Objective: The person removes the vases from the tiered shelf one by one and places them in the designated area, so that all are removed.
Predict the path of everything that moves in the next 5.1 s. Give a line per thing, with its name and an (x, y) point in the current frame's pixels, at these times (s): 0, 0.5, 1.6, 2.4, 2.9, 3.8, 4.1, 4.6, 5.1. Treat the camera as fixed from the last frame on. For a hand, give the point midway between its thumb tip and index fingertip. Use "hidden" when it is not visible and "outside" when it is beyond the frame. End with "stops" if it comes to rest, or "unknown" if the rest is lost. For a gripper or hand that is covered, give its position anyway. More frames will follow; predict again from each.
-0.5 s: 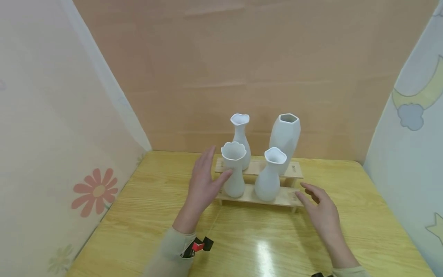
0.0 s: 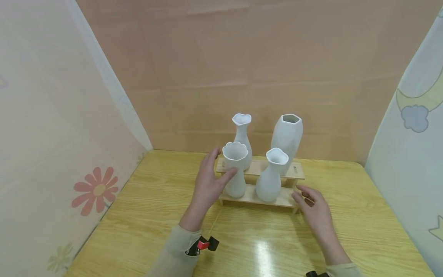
white vase with wide scalloped rim: (235, 169) (236, 169) (236, 170) (233, 169) (219, 167) (200, 154) (201, 152) (204, 152) (204, 154)
left hand: (232, 159) (236, 161) (238, 162) (235, 162) (221, 159) (198, 147) (200, 145) (203, 145) (204, 147)

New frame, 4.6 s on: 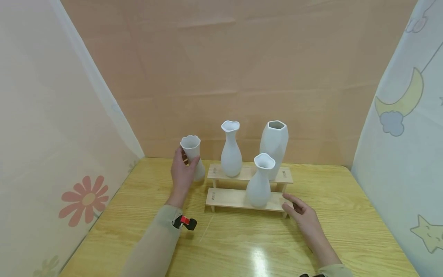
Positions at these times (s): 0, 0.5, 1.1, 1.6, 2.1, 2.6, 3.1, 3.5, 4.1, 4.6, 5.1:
left hand: (194, 151) (195, 153) (196, 153) (190, 153) (191, 155) (219, 160) (249, 169) (263, 172) (270, 175) stops

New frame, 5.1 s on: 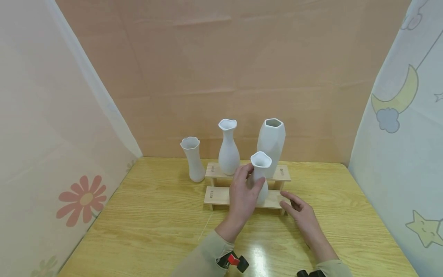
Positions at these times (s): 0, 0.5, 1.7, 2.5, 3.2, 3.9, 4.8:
white pear-shaped vase with flared rim: (259, 179) (250, 180) (196, 178) (177, 170) (176, 162) stops
left hand: (266, 174) (256, 174) (198, 173) (177, 163) (174, 155) stops

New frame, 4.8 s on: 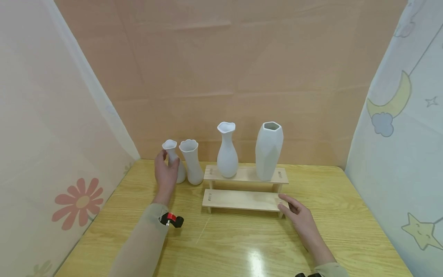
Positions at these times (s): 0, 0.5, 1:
left hand: (172, 155) (166, 150) (182, 146)

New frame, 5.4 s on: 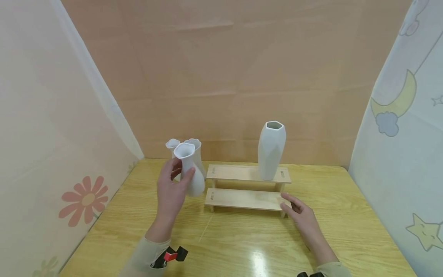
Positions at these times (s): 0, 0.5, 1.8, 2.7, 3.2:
white slender-necked vase with wavy rim: (190, 170) (186, 176) (189, 178) stops
left hand: (191, 165) (186, 171) (190, 174) (179, 169) (183, 157)

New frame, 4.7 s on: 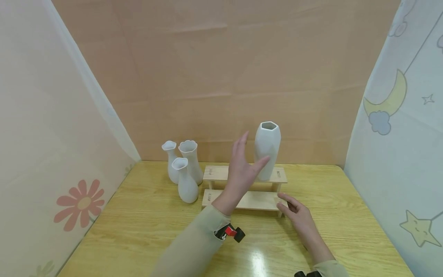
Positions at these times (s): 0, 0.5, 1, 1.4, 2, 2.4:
tall white faceted vase: (267, 151) (267, 151) (267, 151) (267, 151) (264, 152) (255, 157)

